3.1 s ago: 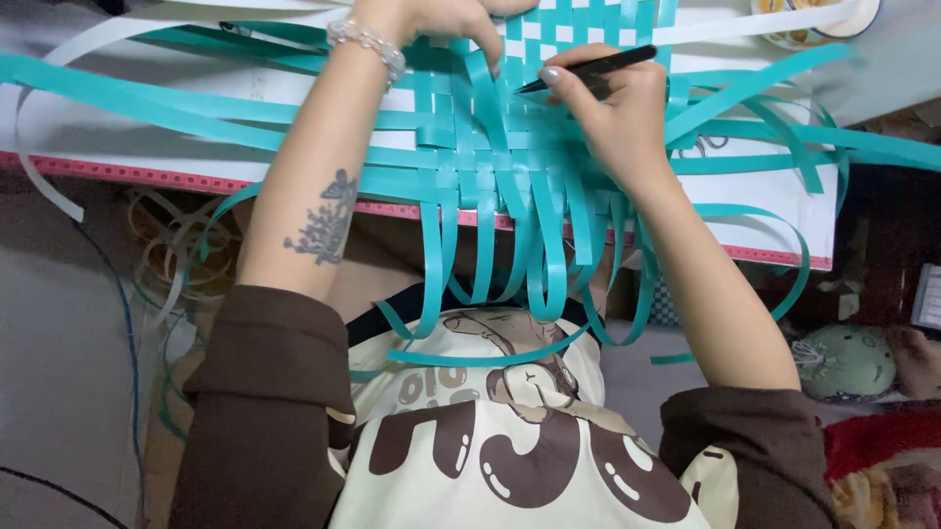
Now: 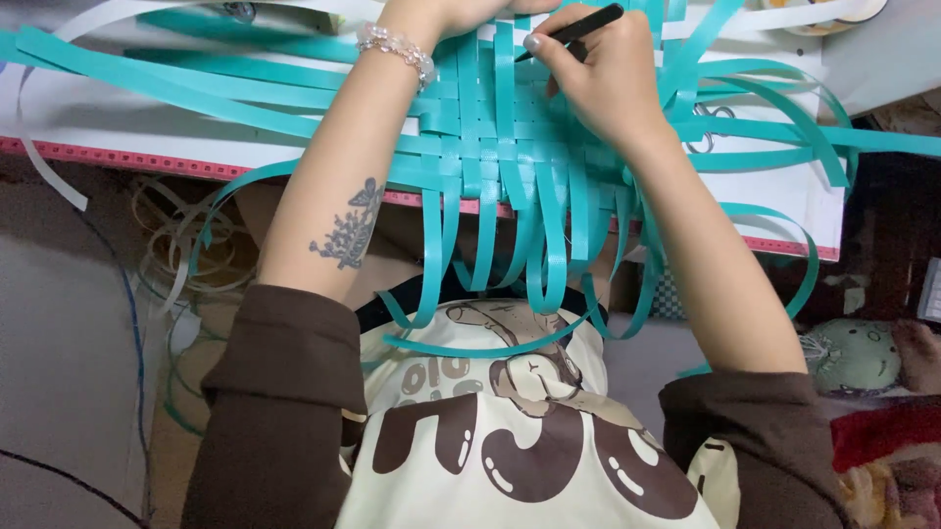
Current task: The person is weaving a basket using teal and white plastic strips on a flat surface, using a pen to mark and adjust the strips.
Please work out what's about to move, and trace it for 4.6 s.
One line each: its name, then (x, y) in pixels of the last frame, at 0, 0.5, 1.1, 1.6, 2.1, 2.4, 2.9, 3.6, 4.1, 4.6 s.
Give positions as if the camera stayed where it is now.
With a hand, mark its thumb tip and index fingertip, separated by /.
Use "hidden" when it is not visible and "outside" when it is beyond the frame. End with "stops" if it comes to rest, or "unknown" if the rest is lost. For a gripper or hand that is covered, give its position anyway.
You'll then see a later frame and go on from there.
black pen-like tweezers: (570, 31) (599, 29) (600, 24) (587, 12) (613, 3) (589, 30) (614, 7) outside (680, 21) (671, 14)
teal and white woven panel: (507, 121) (514, 115) (512, 111) (516, 115) (519, 115) (517, 115) (520, 112) (537, 116) stops
right hand: (531, 34)/(534, 42) (558, 32)/(559, 36) (559, 29)/(562, 33) (548, 15)/(550, 19) (562, 8)/(560, 21) (551, 26)/(551, 28) (573, 9)/(577, 14) outside/(635, 10) (642, 17)/(647, 25) (637, 16)/(647, 25)

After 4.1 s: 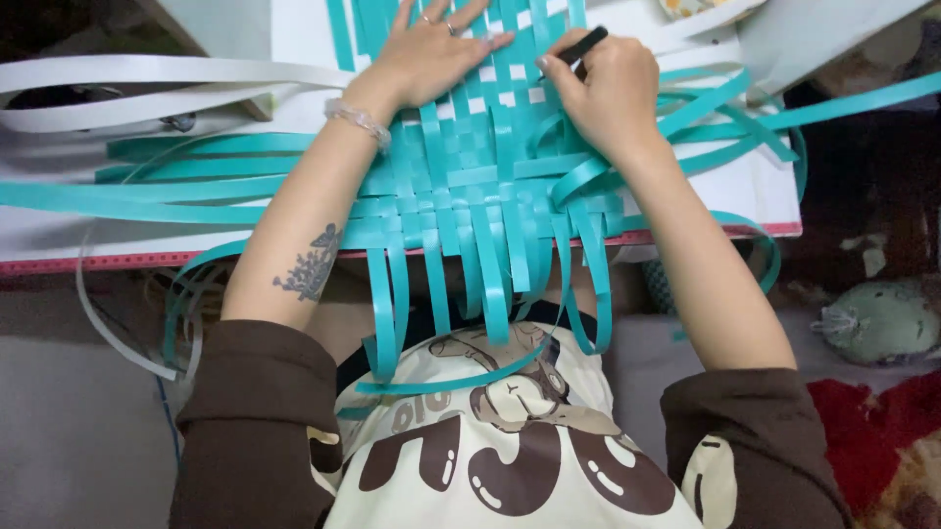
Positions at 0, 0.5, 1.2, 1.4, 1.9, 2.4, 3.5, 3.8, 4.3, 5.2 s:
black pen-like tweezers: (578, 50) (570, 45) (553, 34) (532, 10) (419, 49) (414, 70) (481, 39) (495, 40) (523, 15) (492, 36)
teal and white woven panel: (478, 159) (478, 155) (472, 155) (470, 149) (450, 160) stops
left hand: (490, 40)/(511, 23) (498, 27)/(512, 22) (487, 21)/(508, 31) outside (430, 26)/outside (414, 30)/outside (431, 40)/outside (432, 41)/outside (421, 25)/outside (417, 19)/outside
right hand: (541, 55)/(550, 59) (539, 53)/(552, 58) (521, 50)/(526, 54) (496, 30)/(509, 29) (387, 67)/(390, 61) (379, 83)/(390, 87) (443, 51)/(454, 54) (456, 56)/(465, 61) (483, 25)/(492, 32) (456, 47)/(464, 51)

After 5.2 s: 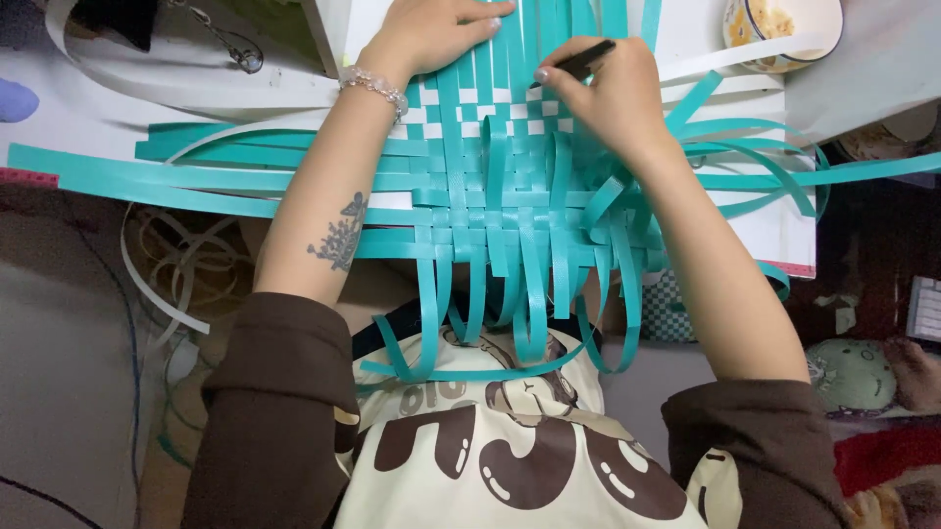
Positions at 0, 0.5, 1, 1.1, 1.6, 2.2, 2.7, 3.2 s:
black pen-like tweezers: (576, 62) (510, 65) (485, 67) (465, 69) (577, 31) (638, 52) (635, 71) (653, 50)
left hand: (496, 27)/(507, 1) (498, 49)/(509, 3) (501, 44)/(512, 3) (496, 46)/(511, 6) (503, 47)/(511, 3) (519, 42)/(560, 22) (527, 49)/(546, 12) (534, 51)/(549, 15)
right hand: (540, 66)/(544, 70) (477, 71)/(480, 71) (448, 77)/(450, 78) (436, 79)/(436, 79) (540, 31)/(541, 37) (608, 51)/(609, 57) (605, 66)/(605, 74) (678, 60)/(661, 50)

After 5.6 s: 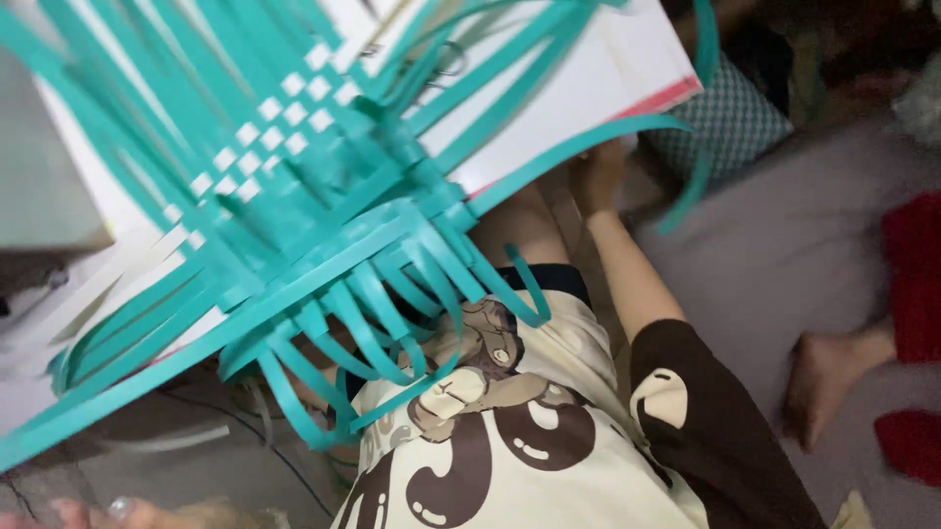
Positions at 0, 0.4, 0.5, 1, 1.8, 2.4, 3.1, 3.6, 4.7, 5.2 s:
long white plastic strip: hidden hidden hidden outside (460, 262) outside outside outside outside outside
teal and white woven panel: (301, 191) (301, 191) (301, 191) (301, 191) (301, 191) (301, 191) (317, 209) (332, 202) (321, 206) (330, 198)
right hand: (580, 142)/(583, 132) (615, 150)/(622, 151) (682, 170)/(685, 158) outside (457, 132)/(429, 91) outside outside outside outside outside/(305, 0)

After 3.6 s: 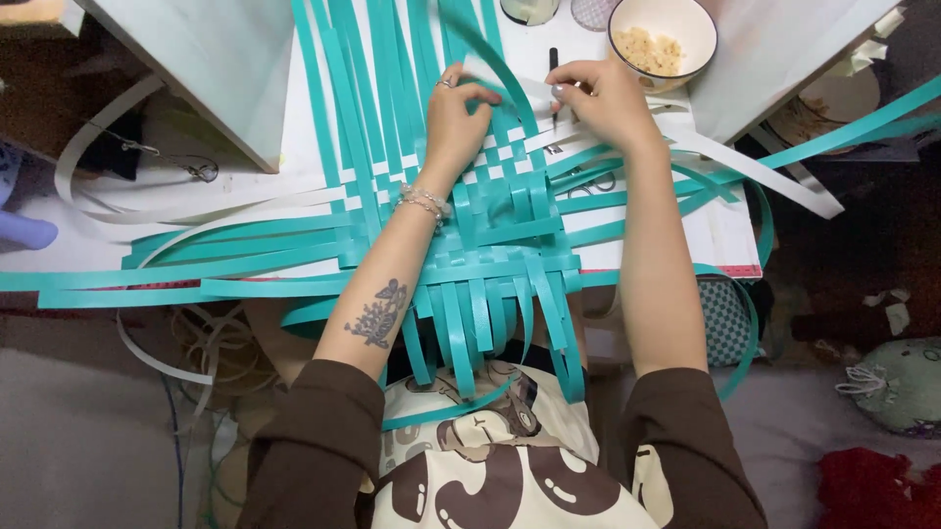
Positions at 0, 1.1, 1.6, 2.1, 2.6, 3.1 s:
long white plastic strip: (691, 141) (687, 148) (673, 136) (661, 138) (664, 151) (653, 134)
left hand: (481, 103)/(502, 102) (493, 117)/(497, 112) (457, 101)/(475, 88) (472, 90)/(487, 78) (496, 88)/(470, 57) (488, 94)/(479, 56)
right hand: (559, 88)/(544, 86) (563, 57)/(565, 60) (543, 96)/(527, 93) (529, 94)/(517, 94) (558, 45)/(547, 31) (530, 77)/(513, 72)

